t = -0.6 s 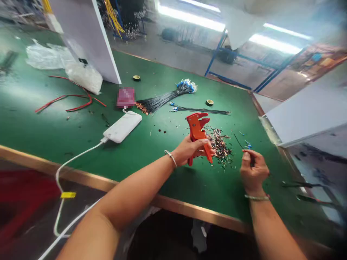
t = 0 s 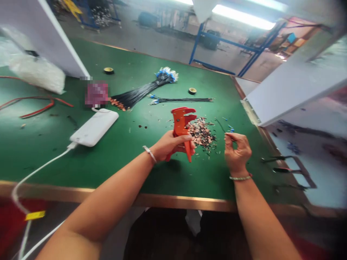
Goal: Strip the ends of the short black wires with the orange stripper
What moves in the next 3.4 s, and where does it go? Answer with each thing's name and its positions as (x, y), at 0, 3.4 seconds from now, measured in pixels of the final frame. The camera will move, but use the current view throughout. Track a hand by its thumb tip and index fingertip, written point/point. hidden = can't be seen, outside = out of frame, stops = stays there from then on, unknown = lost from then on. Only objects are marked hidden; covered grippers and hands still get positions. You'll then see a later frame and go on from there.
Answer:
short black wire: (226, 134) (210, 150)
right hand: (226, 138)/(225, 136) (205, 152)/(203, 157)

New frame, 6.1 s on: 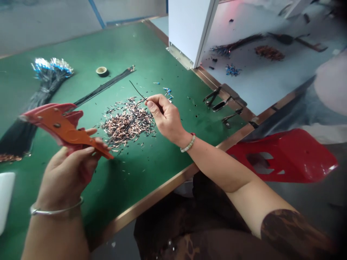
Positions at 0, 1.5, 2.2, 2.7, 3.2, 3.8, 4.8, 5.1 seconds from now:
orange wire stripper: (64, 130) (98, 145) (98, 146) (103, 144) (105, 146) (100, 142) (107, 143) (106, 143)
short black wire: (146, 100) (138, 120) (138, 118) (139, 118) (139, 117) (140, 113) (137, 118) (138, 118)
left hand: (94, 147)/(93, 135) (118, 159)/(127, 156) (121, 157)/(125, 161) (124, 151)/(124, 166) (126, 154)/(122, 170) (120, 154)/(128, 147) (124, 154)/(132, 152) (124, 152)/(131, 153)
right hand: (149, 102)/(145, 106) (142, 118)/(139, 122) (142, 118)/(139, 123) (143, 116)/(139, 118) (141, 117)/(142, 121) (144, 114)/(142, 116) (140, 118)/(139, 121) (139, 118)/(139, 121)

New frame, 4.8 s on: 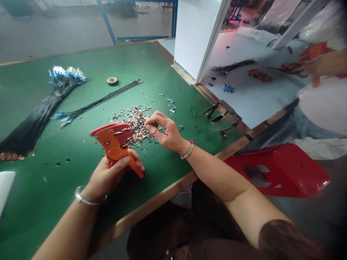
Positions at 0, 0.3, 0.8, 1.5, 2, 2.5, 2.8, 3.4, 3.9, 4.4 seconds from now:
orange wire stripper: (116, 147) (115, 147) (115, 147) (117, 146) (122, 144) (141, 162) stops
short black wire: (145, 125) (146, 125) (146, 124) (146, 124) (146, 125) (153, 115) (146, 127) (140, 135) (153, 121) (141, 131)
left hand: (130, 158)/(137, 157) (130, 155)/(136, 157) (131, 153)/(134, 160) (131, 154)/(136, 151) (131, 150)/(135, 146) (147, 167)/(143, 148) (120, 150)/(119, 143) (123, 149)/(124, 150) (116, 148)/(116, 151) (128, 148)/(121, 135)
right hand: (148, 126)/(147, 128) (147, 126)/(146, 128) (148, 125)/(147, 128) (148, 124)/(147, 128) (145, 129)/(145, 132) (154, 117)/(152, 119) (147, 128)/(144, 129) (143, 134)/(140, 136) (154, 123)/(151, 125) (144, 133)/(141, 133)

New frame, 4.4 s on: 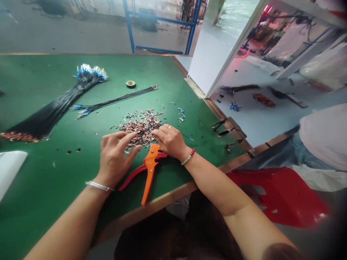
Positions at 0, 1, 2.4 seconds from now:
orange wire stripper: (150, 164) (150, 164) (146, 154)
short black wire: (153, 133) (152, 135) (168, 119)
left hand: (139, 147)/(135, 133) (138, 147)/(138, 147) (135, 164)/(133, 158)
right hand: (155, 136)/(152, 135) (152, 136)/(151, 136) (170, 120)/(167, 121)

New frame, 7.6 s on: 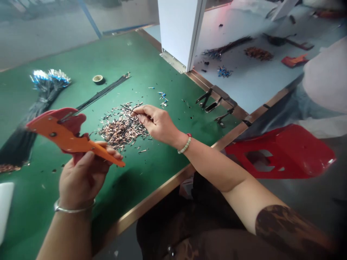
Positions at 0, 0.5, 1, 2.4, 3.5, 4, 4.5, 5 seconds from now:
orange wire stripper: (69, 137) (56, 140) (94, 143) (106, 143) (105, 145) (98, 142) (110, 142) (110, 143)
short black wire: (133, 111) (131, 134) (129, 116) (134, 118) (133, 117) (138, 110) (134, 116) (133, 119)
left hand: (96, 151)/(104, 144) (83, 148)/(93, 143) (111, 157)/(118, 149) (122, 157)/(125, 155) (121, 156)/(124, 168) (117, 155)/(123, 147) (123, 156)/(130, 150) (122, 156)/(130, 153)
right hand: (140, 116)/(132, 116) (133, 139)/(135, 142) (136, 120)/(127, 117) (135, 120)/(129, 120) (135, 120)/(131, 118) (139, 112)/(135, 112) (136, 118)/(132, 116) (135, 121)/(131, 120)

